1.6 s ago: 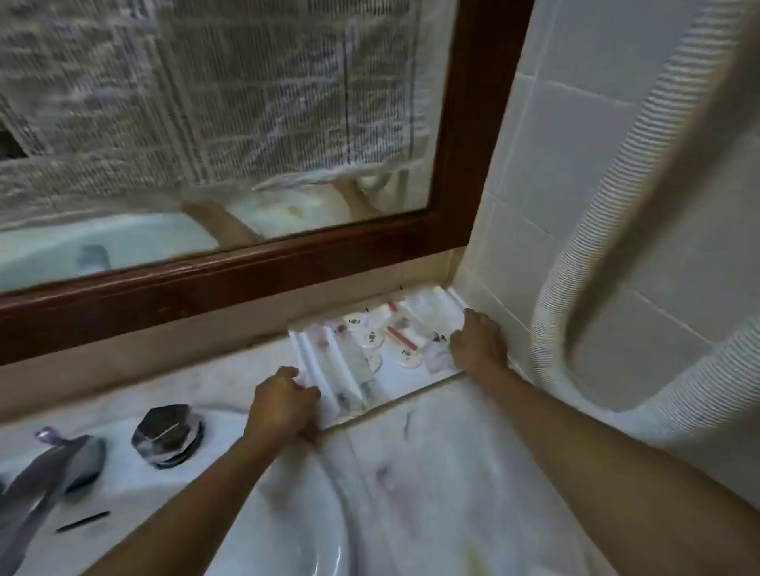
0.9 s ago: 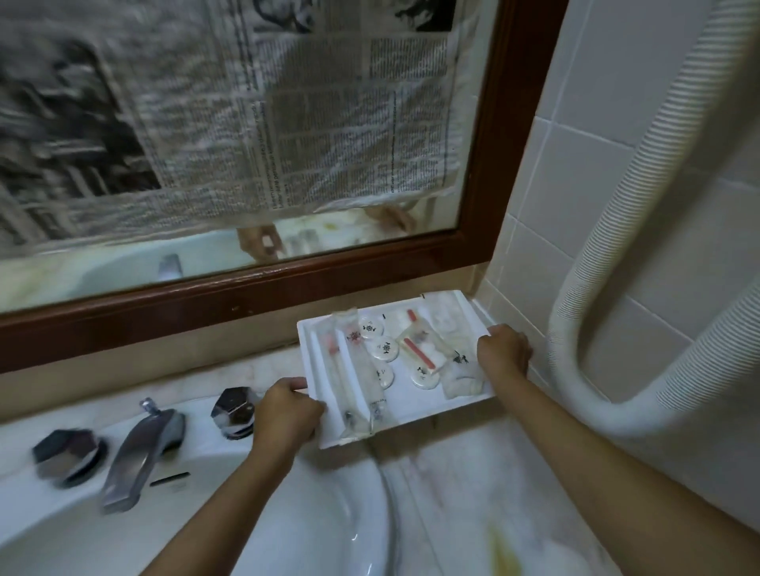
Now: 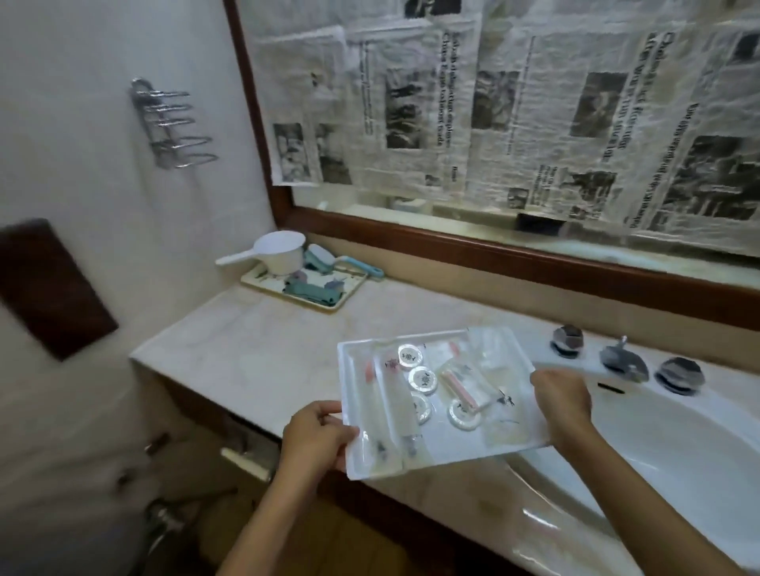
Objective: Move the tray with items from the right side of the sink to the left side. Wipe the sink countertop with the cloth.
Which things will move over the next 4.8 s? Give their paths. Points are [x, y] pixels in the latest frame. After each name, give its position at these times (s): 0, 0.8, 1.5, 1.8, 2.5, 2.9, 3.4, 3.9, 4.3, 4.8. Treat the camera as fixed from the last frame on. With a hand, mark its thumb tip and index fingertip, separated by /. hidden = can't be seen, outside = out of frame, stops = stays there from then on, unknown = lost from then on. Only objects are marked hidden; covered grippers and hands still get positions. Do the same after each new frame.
white tray with toiletries: [442, 398] [212, 356] [204, 350] [206, 339] stops
green cloth: [312, 291] [312, 291] [312, 291] [307, 292] [305, 286] [357, 340] [403, 360] [416, 354] [411, 329] [455, 326]
left hand: [353, 433]/[347, 413] [150, 378]/[142, 373] [159, 369]/[143, 371] [210, 355]/[213, 343] [236, 376]/[244, 362] [236, 385]/[240, 372] [259, 393]/[270, 387] [323, 349]/[324, 341] stops
right hand: [541, 386]/[535, 393] [250, 305]/[254, 304] [240, 296]/[246, 288] [284, 294]/[298, 286] [309, 278]/[310, 288] [363, 318]/[359, 328] [390, 361]/[407, 354] [399, 348]/[404, 334] [391, 324]/[403, 313] [434, 315]/[448, 306]

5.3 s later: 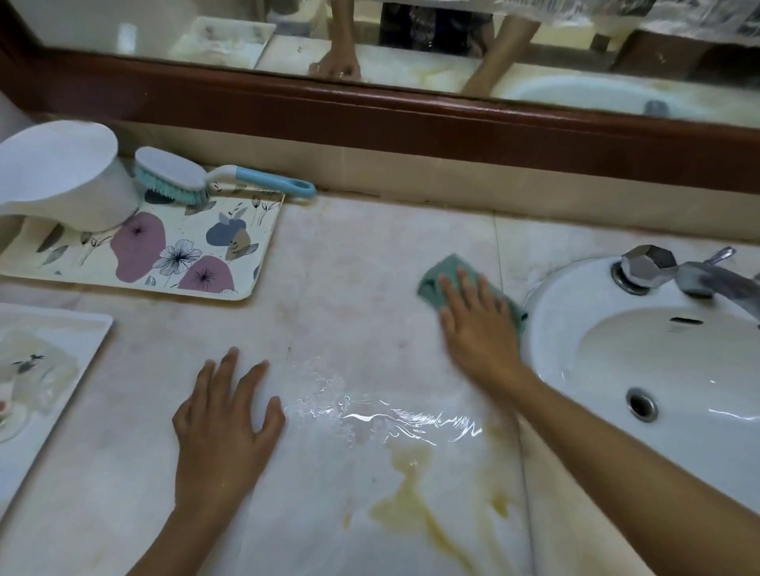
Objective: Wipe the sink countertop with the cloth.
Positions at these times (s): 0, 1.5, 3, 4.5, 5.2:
green cloth: [468, 297] [384, 313] [407, 411] [573, 564] outside
left hand: [272, 404]/[261, 370] [263, 400]/[259, 368] [345, 364]/[358, 340] [350, 378]/[352, 344] [554, 543]/[561, 503]
right hand: [447, 305]/[447, 275] [353, 324]/[353, 289] [366, 425]/[373, 379] [523, 546]/[550, 493] outside

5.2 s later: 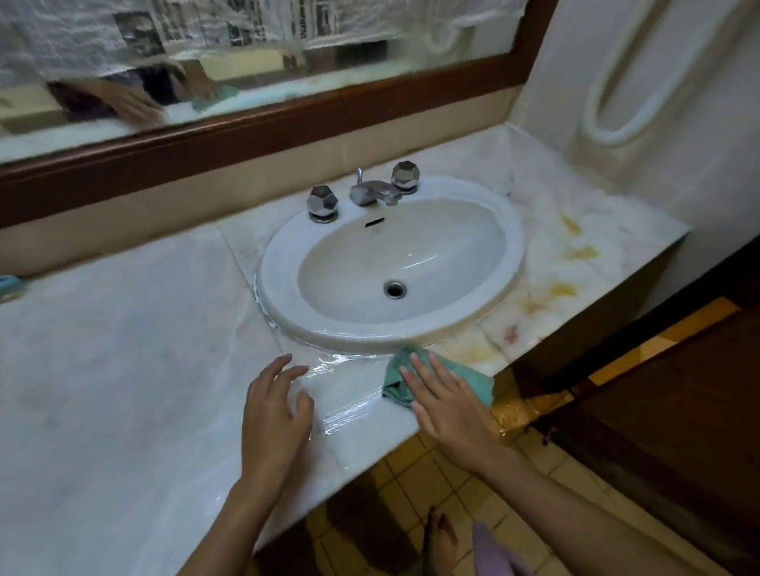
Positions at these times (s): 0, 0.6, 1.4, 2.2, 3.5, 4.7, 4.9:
green cloth: [435, 381] [544, 307] [561, 279] [599, 202] [526, 158] [568, 248] [611, 237]
left hand: [304, 396]/[308, 371] [451, 299]/[445, 290] [442, 301]/[447, 305] [519, 228]/[498, 222] [522, 223]/[505, 225] [519, 227]/[500, 230] [517, 228]/[499, 231]
right hand: [414, 401]/[406, 365] [527, 313]/[518, 292] [541, 284]/[537, 268] [581, 198]/[583, 187] [513, 160]/[507, 152] [556, 260]/[541, 240] [597, 243]/[586, 226]

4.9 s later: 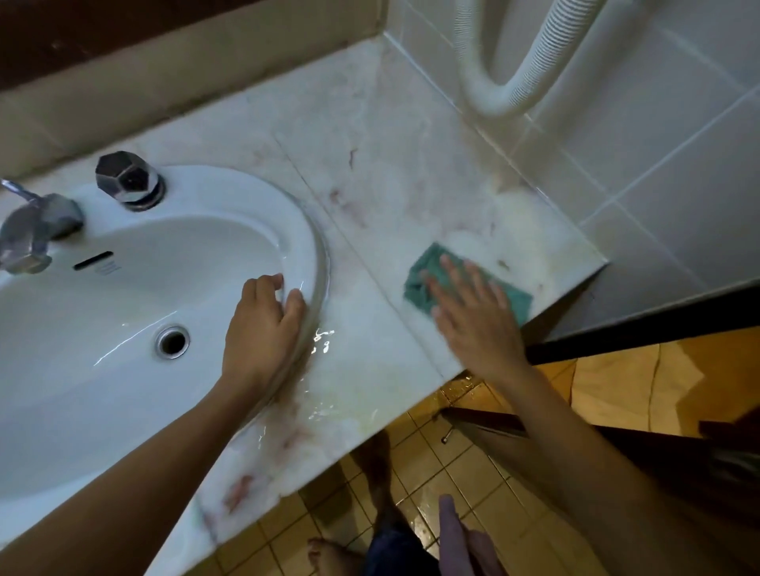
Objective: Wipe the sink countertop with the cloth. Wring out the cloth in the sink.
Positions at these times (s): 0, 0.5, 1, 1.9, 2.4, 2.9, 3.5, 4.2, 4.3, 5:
green cloth: [463, 291] [386, 288] [351, 370] outside outside outside outside [19, 376] [15, 354] [32, 321]
left hand: [292, 290]/[283, 282] [279, 303]/[286, 292] outside outside outside outside outside outside outside [47, 371]/outside
right hand: [437, 303]/[432, 265] [355, 306]/[355, 265] [312, 387]/[323, 339] outside/[37, 574] outside outside outside outside/[17, 416] outside/[32, 400] [106, 306]/[75, 291]

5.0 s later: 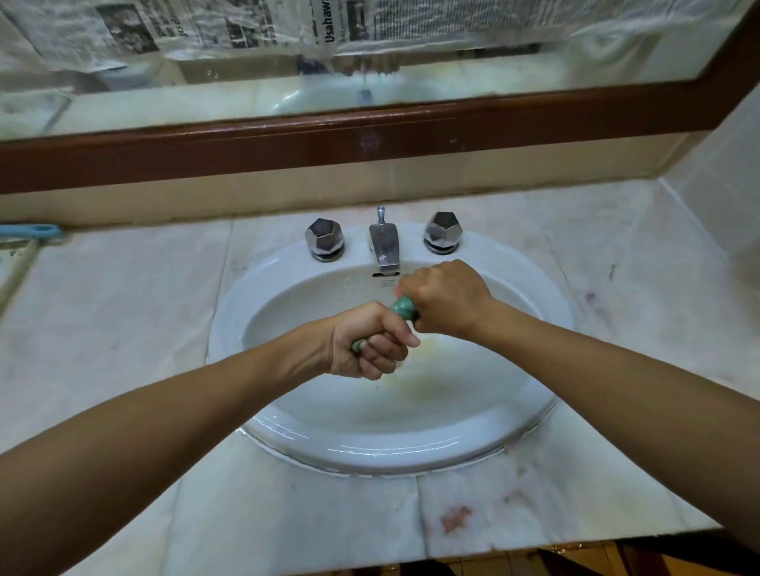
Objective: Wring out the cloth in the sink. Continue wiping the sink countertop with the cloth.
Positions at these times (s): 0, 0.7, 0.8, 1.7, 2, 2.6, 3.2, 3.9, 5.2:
green cloth: [401, 310] [399, 361] [390, 371] [115, 335] [165, 303] [136, 351] [90, 379] outside [20, 514]
left hand: [414, 350]/[382, 334] [362, 360]/[375, 333] [339, 371]/[356, 328] [17, 394]/[34, 372] [28, 387]/[34, 361] [27, 386]/[30, 361] [28, 384]/[33, 360] outside outside
right hand: [428, 317]/[418, 299] [384, 346]/[392, 369] [379, 353]/[371, 380] [101, 342]/[130, 325] [143, 311]/[152, 284] [110, 368]/[117, 332] [56, 400]/[65, 361] outside outside

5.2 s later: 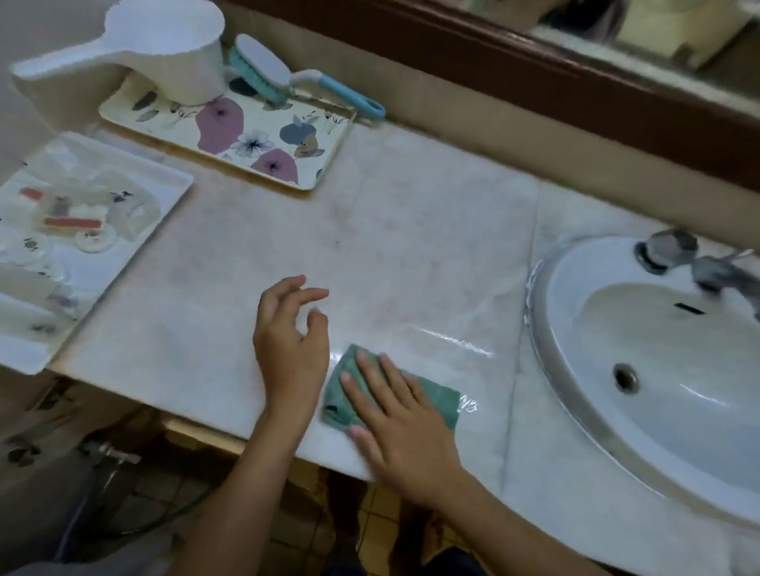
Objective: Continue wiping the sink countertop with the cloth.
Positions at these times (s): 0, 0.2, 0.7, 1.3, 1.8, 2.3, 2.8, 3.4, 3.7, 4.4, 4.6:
green cloth: [389, 398] [509, 420] [467, 263] [524, 227] [520, 367] [708, 561] outside outside outside outside outside
left hand: [312, 313]/[327, 295] [374, 303]/[394, 290] [403, 273]/[410, 256] [411, 275]/[409, 259] [408, 279]/[407, 260] [688, 458]/[703, 452] outside outside outside outside outside
right hand: [351, 420]/[348, 367] [480, 436]/[469, 389] [441, 257]/[450, 230] [506, 217]/[527, 203] [494, 376]/[504, 336] [679, 573]/[668, 515] outside outside outside outside outside

